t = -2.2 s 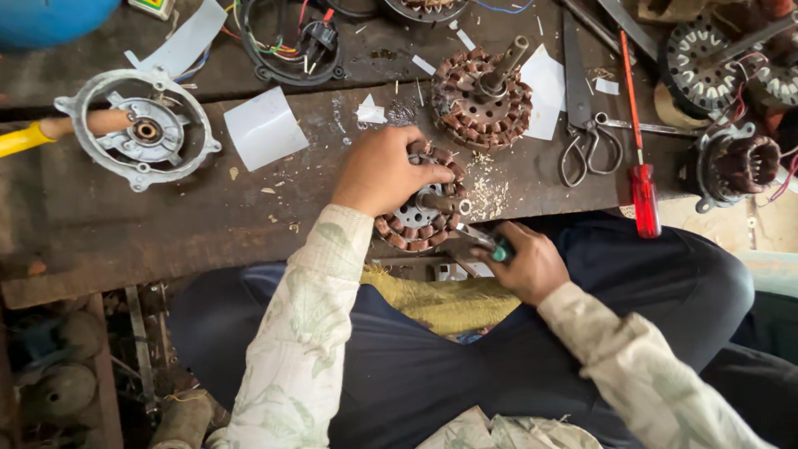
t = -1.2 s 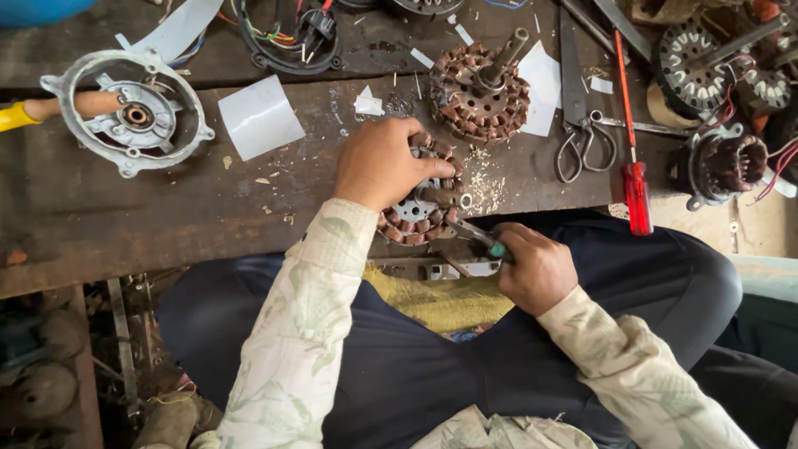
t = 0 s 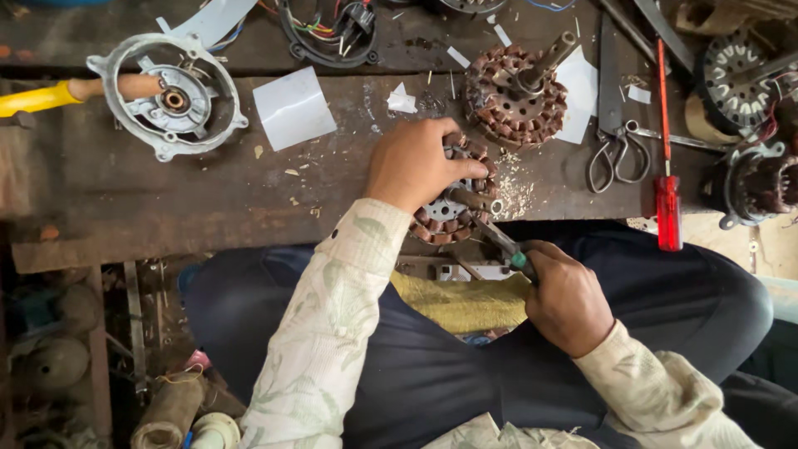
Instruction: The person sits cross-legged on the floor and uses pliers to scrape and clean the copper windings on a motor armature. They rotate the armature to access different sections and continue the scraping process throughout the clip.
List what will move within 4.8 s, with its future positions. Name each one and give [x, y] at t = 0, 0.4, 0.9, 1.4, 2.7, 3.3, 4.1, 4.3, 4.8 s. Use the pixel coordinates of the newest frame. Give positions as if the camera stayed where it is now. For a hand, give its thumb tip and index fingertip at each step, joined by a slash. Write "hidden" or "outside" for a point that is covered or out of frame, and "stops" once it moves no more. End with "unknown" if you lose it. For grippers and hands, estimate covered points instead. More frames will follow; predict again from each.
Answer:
green-handled pliers: [509, 249] [514, 241] [512, 248] [509, 241] [493, 241] [506, 250] [497, 244] [495, 251] [512, 265]
left hand: [484, 176]/[454, 140] [484, 163]/[452, 146] [467, 151]/[427, 147] [467, 143]/[426, 125] [480, 151]/[449, 137] [478, 146]/[441, 125] [485, 150]/[452, 131] [485, 150]/[460, 134] [479, 150]/[449, 135]
right hand: [534, 286]/[525, 262] [516, 279]/[506, 261] [528, 290]/[527, 250] [525, 276]/[528, 248] [485, 249]/[494, 236] [518, 283]/[512, 249] [480, 245]/[495, 243] [483, 247]/[496, 240] [523, 291]/[536, 268]

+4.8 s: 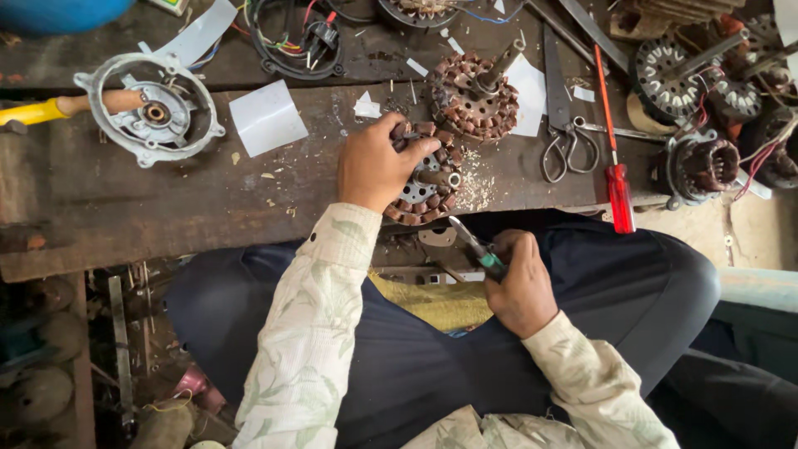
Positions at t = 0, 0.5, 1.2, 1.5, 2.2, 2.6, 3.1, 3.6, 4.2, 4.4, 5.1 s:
green-handled pliers: [480, 251] [476, 243] [468, 239] [485, 256] [474, 236] [466, 232] [478, 230] [470, 234] stops
left hand: [438, 144]/[411, 133] [437, 143]/[409, 129] [438, 140]/[411, 133] [419, 136]/[388, 123] [424, 143]/[403, 126] [427, 141]/[407, 124] [425, 134]/[405, 134] [446, 135]/[415, 130] [435, 135]/[406, 130] [435, 134]/[406, 132] [441, 132]/[407, 139]
right hand: [493, 275]/[502, 251] [480, 269]/[479, 247] [466, 262]/[459, 254] [494, 293]/[487, 251] [489, 266]/[480, 233] [486, 270]/[480, 243] [471, 246]/[492, 225] [464, 239]/[467, 221] [491, 271]/[488, 245] [494, 267]/[490, 242] [485, 258]/[487, 217]

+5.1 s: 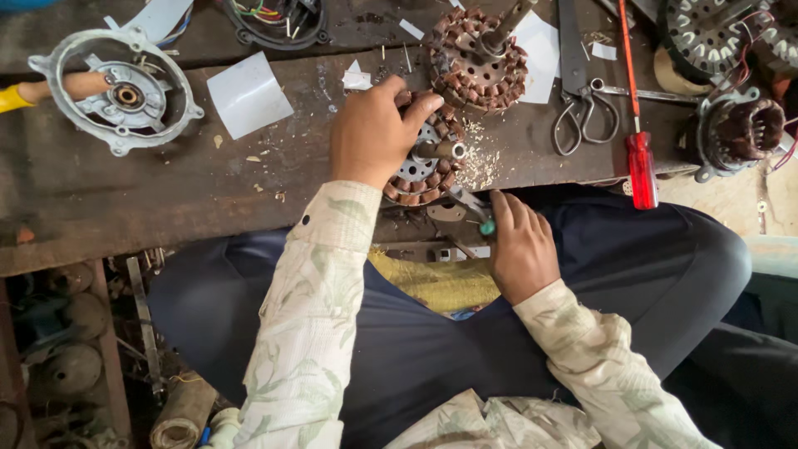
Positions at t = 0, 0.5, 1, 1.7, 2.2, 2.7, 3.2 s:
green-handled pliers: [479, 213] [476, 213] [479, 210] [441, 202] [504, 217] [474, 211] [465, 219]
left hand: [442, 98]/[406, 108] [442, 100]/[405, 104] [442, 100]/[410, 105] [446, 101]/[420, 99] [427, 95]/[397, 95] [427, 97]/[395, 93] [429, 101]/[404, 103]
right hand: [495, 236]/[496, 192] [486, 238]/[490, 200] [461, 215]/[485, 211] [438, 211]/[453, 197] [517, 248]/[519, 226] [496, 243]/[487, 211] [460, 233]/[485, 227]

